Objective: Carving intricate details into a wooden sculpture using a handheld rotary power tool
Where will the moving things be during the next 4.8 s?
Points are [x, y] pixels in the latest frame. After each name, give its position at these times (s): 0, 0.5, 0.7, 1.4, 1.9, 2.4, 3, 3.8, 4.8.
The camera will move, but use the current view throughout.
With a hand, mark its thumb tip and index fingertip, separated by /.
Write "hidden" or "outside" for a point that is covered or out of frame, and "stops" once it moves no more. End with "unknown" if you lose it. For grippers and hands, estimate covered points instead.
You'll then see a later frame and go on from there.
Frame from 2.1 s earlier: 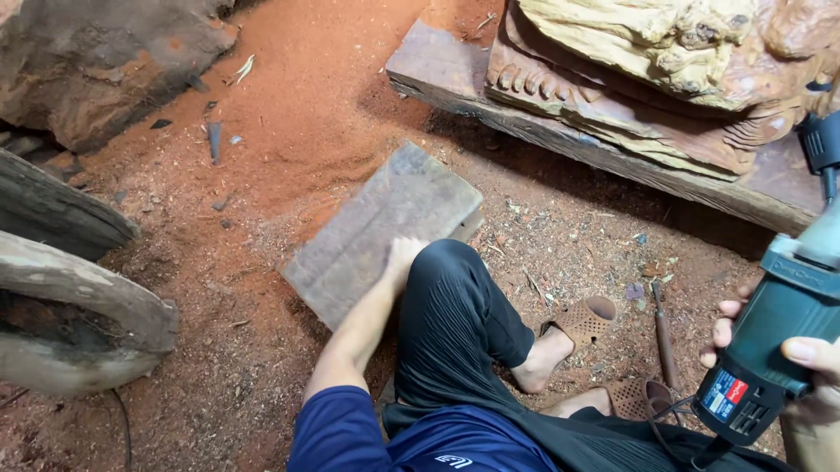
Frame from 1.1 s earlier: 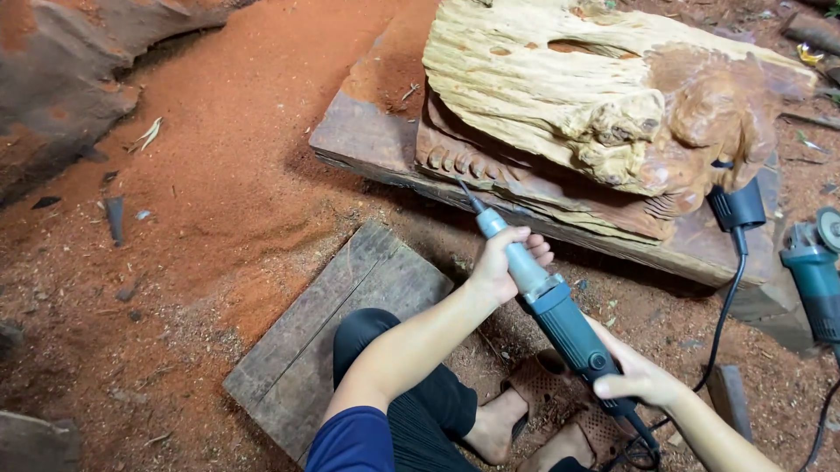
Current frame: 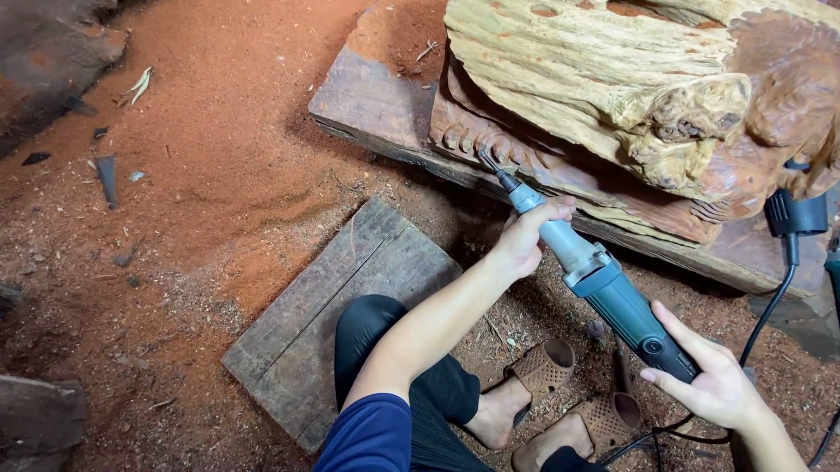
left hand: [567, 211]/[570, 202] [567, 209]/[572, 198] [563, 212]/[570, 201] [566, 211]/[570, 201] [569, 210]/[570, 202] [565, 209]/[559, 211] [577, 198]/[567, 201] [566, 201]/[555, 190] [569, 208]/[572, 198]
right hand: [649, 377]/[659, 304] [642, 373]/[654, 303] [644, 374]/[655, 304] [643, 374]/[655, 305] [644, 375]/[656, 305] [641, 375]/[651, 303] [622, 383]/[645, 308] [635, 381]/[652, 300] [636, 389]/[653, 310]

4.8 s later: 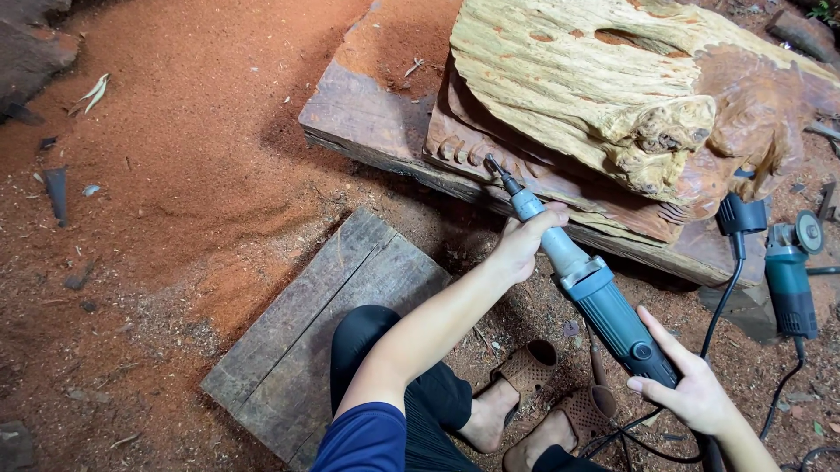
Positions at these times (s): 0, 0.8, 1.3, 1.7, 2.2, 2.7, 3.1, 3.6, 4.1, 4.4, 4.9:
left hand: [565, 219]/[565, 210] [559, 225]/[563, 208] [556, 225]/[563, 207] [544, 222]/[559, 208] [564, 218]/[559, 213] [563, 215]/[551, 212] [567, 214]/[555, 210] [559, 221]/[562, 209] [564, 222]/[566, 211] [572, 217]/[567, 212] [565, 225]/[568, 209]

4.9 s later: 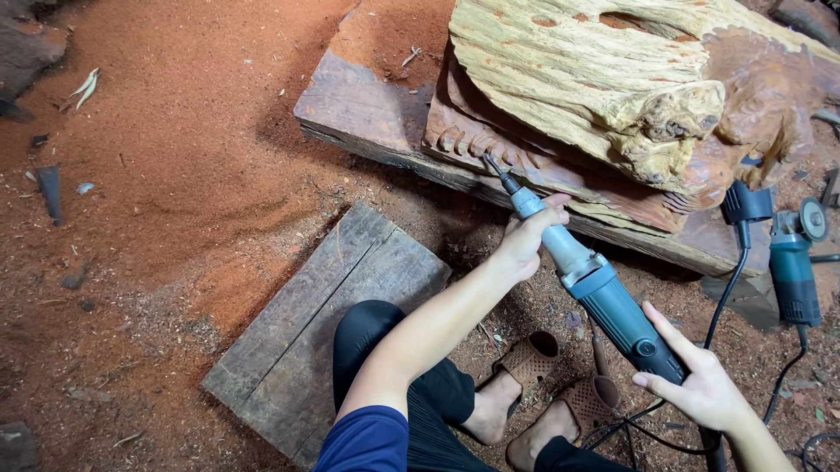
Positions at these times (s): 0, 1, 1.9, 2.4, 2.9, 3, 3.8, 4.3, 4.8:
teal and silver rotary die grinder: [592, 279] [613, 303] [598, 288] [602, 290] [610, 309] [604, 314] [585, 323] [579, 299] [596, 277]
left hand: [566, 217]/[569, 199] [581, 239]/[594, 241] [568, 222]/[568, 231] [568, 227]/[569, 235] [571, 239]/[569, 245] [564, 243]/[557, 249] [539, 249]/[533, 257] [544, 237]/[554, 238] [564, 220]/[570, 227]
right hand: [638, 381]/[646, 305] [667, 394]/[660, 319] [638, 388]/[643, 321] [643, 388]/[644, 320] [660, 423]/[659, 345] [653, 431]/[651, 350] [633, 444]/[635, 361] [633, 397]/[644, 316] [640, 370]/[638, 308]

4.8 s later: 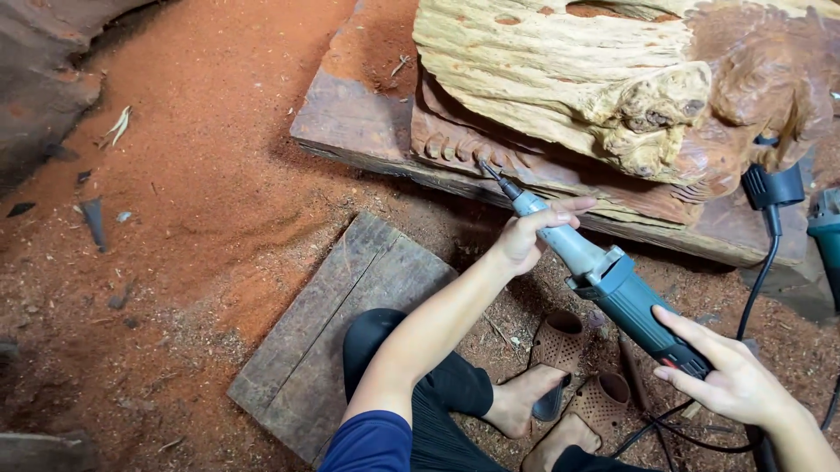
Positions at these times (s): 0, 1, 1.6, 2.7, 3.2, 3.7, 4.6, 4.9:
left hand: [566, 219]/[574, 225] [567, 226]/[580, 229] [573, 227]/[581, 233] [572, 219]/[580, 223] [567, 217]/[578, 219] [571, 211]/[582, 211] [574, 207]/[585, 204] [568, 212]/[575, 199]
right hand: [664, 375]/[658, 307] [665, 380]/[661, 315] [669, 385]/[665, 318] [658, 385]/[662, 317] [653, 385]/[656, 314] [647, 381]/[654, 312] [641, 390]/[652, 315] [652, 390]/[658, 321]

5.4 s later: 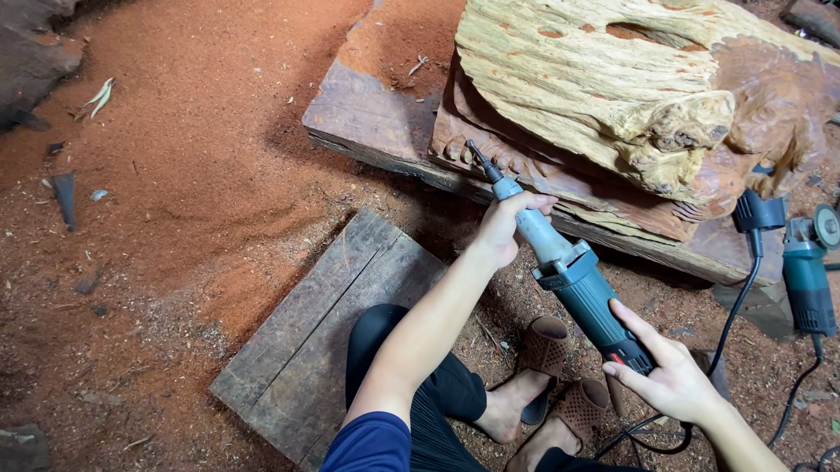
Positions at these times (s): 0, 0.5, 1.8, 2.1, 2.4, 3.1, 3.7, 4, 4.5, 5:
left hand: [544, 201]/[552, 198] [548, 200]/[552, 196] [554, 202]/[548, 212] [545, 195]/[539, 203] [542, 198]/[539, 200] [542, 207]/[544, 203] [540, 216]/[540, 213] [539, 215]/[537, 221] stops

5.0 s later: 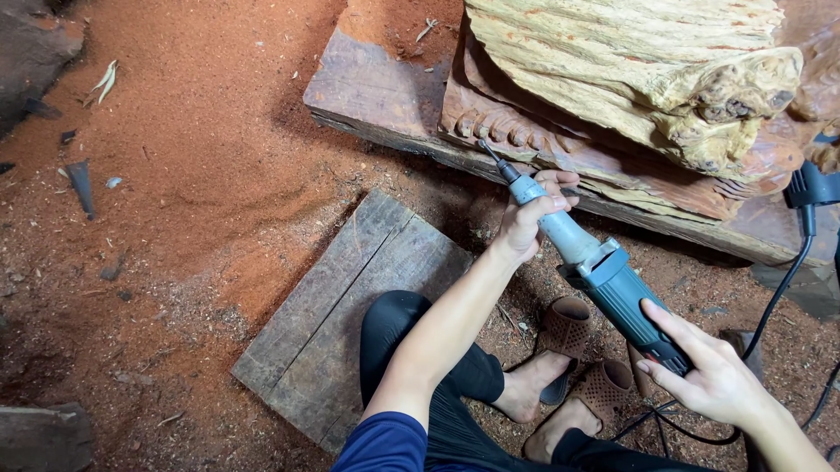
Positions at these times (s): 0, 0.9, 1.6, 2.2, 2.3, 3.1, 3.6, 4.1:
teal and silver rotary die grinder: [598, 267] [597, 266] [597, 258] [596, 265] [591, 265] [580, 256] [575, 252] [580, 259]
left hand: [561, 203]/[554, 209] [557, 203]/[556, 207] [566, 188]/[567, 183] [576, 186]/[574, 192] [567, 187]/[562, 185] [559, 178]/[553, 178] [538, 185]/[548, 173] [539, 196]/[545, 200]
right hand: [648, 369]/[648, 302] [644, 368]/[647, 303] [642, 364]/[650, 294] [627, 368]/[643, 301] [626, 367]/[641, 298] [612, 359]/[628, 290] [627, 357]/[628, 287] [632, 361]/[631, 293]

